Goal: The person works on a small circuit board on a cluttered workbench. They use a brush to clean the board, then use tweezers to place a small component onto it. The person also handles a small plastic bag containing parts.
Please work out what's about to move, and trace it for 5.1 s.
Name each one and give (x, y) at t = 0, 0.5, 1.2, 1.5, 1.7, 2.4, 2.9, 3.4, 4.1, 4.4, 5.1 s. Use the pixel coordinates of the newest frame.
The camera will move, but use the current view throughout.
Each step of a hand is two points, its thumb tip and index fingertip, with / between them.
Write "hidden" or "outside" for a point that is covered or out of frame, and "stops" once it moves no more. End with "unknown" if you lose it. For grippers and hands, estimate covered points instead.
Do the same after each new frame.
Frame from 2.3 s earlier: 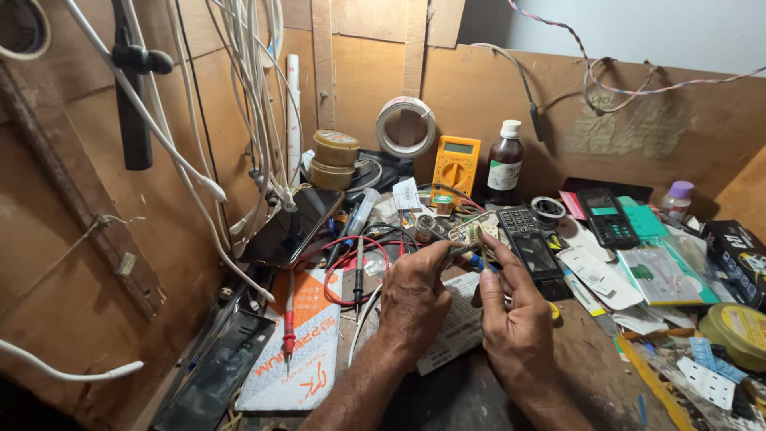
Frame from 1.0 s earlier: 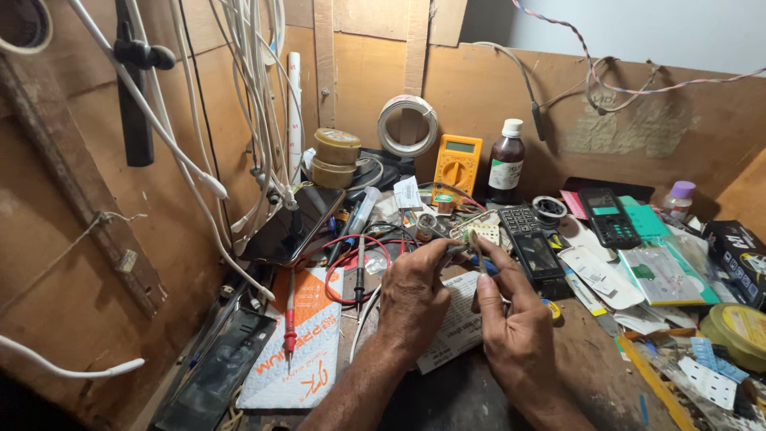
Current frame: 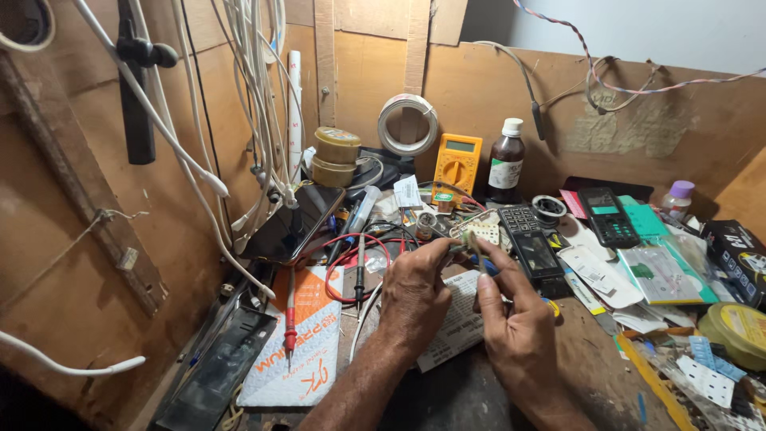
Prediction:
worn toothbrush: (483, 269) (487, 269) (491, 265) (487, 269) (505, 265) (490, 265) (491, 264) (487, 269) (489, 267) (491, 264) (498, 266)
right hand: (481, 280)/(483, 242) (485, 280)/(487, 242) (486, 277)/(492, 240) (483, 279)/(488, 242) (498, 273)/(504, 235) (484, 277)/(485, 240) (488, 275)/(487, 240) (483, 278)/(487, 241) (486, 276)/(491, 239) stops

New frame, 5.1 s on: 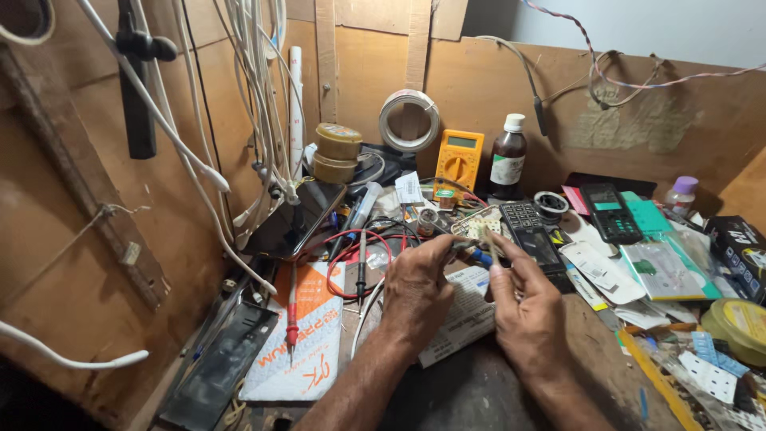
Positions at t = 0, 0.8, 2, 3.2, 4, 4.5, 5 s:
small phone circuit board: (462, 243) (462, 298) (457, 291) stops
worn toothbrush: (497, 262) (513, 275) (507, 303) (516, 292) (504, 304) (519, 308) (502, 310)
left hand: (445, 274)/(462, 241) (464, 312)/(464, 259) (467, 309)/(435, 236) (455, 307)/(443, 239) (456, 307)/(436, 254) (453, 304)/(434, 260) (454, 308)/(435, 262)
right hand: (488, 269)/(490, 235) (515, 280)/(515, 252) (499, 308)/(488, 285) (510, 292)/(507, 273) (494, 310)/(487, 285) (510, 313)/(496, 293) (498, 309)/(492, 288)

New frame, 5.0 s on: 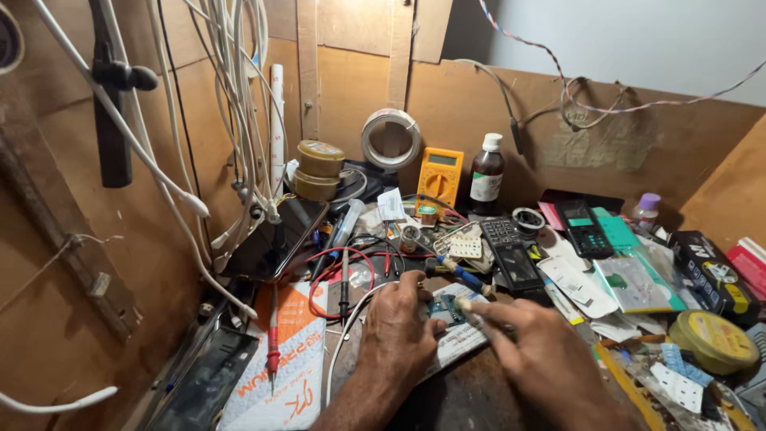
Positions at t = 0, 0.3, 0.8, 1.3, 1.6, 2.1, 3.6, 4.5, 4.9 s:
worn toothbrush: (487, 327) (487, 325) (500, 323) (520, 326) (530, 334) (562, 336) stops
small clear plastic parts bag: hidden hidden hidden hidden hidden hidden (738, 399) (735, 365) (743, 341)
left hand: (441, 327)/(421, 281) (440, 326)/(420, 277) (443, 325)/(422, 279) (446, 323)/(435, 284) (457, 328)/(441, 285) (499, 325)/(485, 287) (682, 399)/(712, 371) (687, 358)/(699, 352) (698, 342)/(705, 332)
right hand: (483, 327)/(477, 306) (476, 322)/(471, 303) (481, 320)/(480, 304) (518, 331)/(517, 313) (526, 349)/(531, 324) (655, 407)/(688, 396) (723, 416)/(745, 422) outside (675, 395)/(712, 400)

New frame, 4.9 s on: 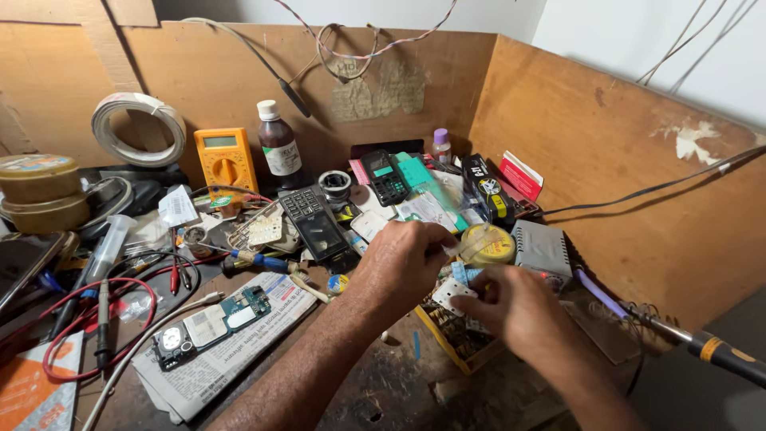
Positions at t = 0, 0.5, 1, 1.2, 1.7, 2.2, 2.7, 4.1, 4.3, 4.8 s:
small clear plastic parts bag: (474, 243) (475, 225) (471, 222) (474, 222) (462, 222) (451, 230) (447, 228) (434, 227) (432, 232) (430, 270)
white keypad dome sheet: (454, 293) (477, 246) (454, 237) (457, 232) (446, 233) (439, 238) (435, 237) (422, 238) (418, 239) (427, 300)
keypad dome sheet with metal dots: (478, 320) (478, 320) (478, 320) (478, 320) (478, 320) (478, 320) (478, 320) (481, 288) (492, 268) (512, 263)
left hand: (445, 257)/(452, 245) (455, 252)/(450, 246) (456, 251)/(444, 223) (460, 250)/(441, 209) (449, 252)/(435, 220) (444, 252)/(428, 221) (441, 254)/(428, 221) (424, 254)/(412, 233) (423, 254)/(411, 234) (428, 278)/(414, 272)
right hand: (454, 303)/(482, 296) (495, 246)/(498, 255) (492, 268)/(491, 271) (456, 296)/(456, 289) (457, 286)/(463, 288) (488, 307)/(509, 304) (477, 295)/(496, 287) (478, 274)/(491, 281) (493, 253)/(505, 261) (513, 251)/(525, 258)

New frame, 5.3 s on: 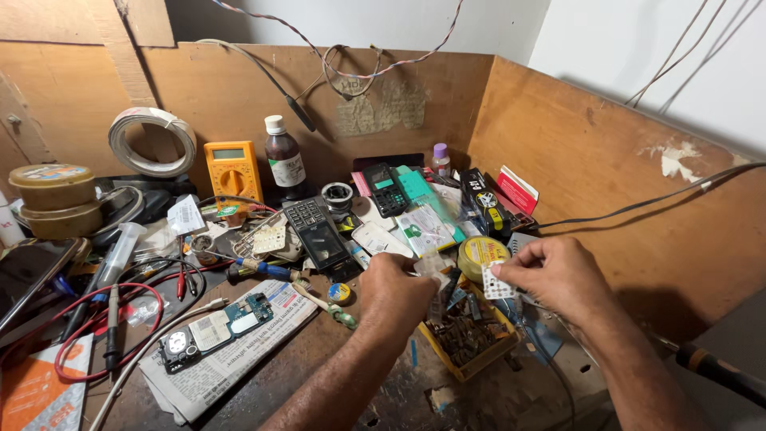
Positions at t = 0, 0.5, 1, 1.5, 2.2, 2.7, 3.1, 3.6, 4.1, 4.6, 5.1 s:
small phone circuit board: (217, 329) (217, 329) (217, 329) (217, 329) (241, 321) (247, 334) (254, 347) (226, 367) (223, 374) (223, 371) (189, 374)
worn toothbrush: (336, 312) (336, 312) (336, 312) (336, 312) (302, 308) (300, 308) (302, 312) (273, 316) (287, 328) (304, 343) (325, 360)
small clear plastic parts bag: (432, 273) (443, 274) (456, 316) hidden hidden hidden hidden hidden hidden hidden hidden
white keypad dome sheet: (436, 312) (448, 317) (461, 321) (455, 321) (445, 322) hidden hidden hidden hidden hidden hidden
keypad dome sheet with metal dots: (498, 283) (474, 306) (452, 289) (392, 283) (455, 311) hidden hidden hidden hidden hidden hidden
left hand: (429, 287)/(419, 276) (461, 296)/(432, 287) (442, 341)/(434, 316) (327, 349)/(328, 329) (231, 349)/(224, 328) (269, 345)/(217, 301) (272, 374)/(226, 325) (171, 382)/(176, 368) (89, 408)/(94, 392) (80, 352)/(75, 348) (206, 296)/(211, 307)
right hand: (496, 272)/(510, 277) (477, 297)/(493, 295) (456, 284)/(470, 286) (405, 275)/(417, 273) (313, 319)/(337, 310) (309, 312)/(333, 305) (316, 315)/(337, 305) (283, 322)/(301, 312) (254, 332)/(274, 317) (252, 335)/(268, 318) (199, 334)/(201, 302)

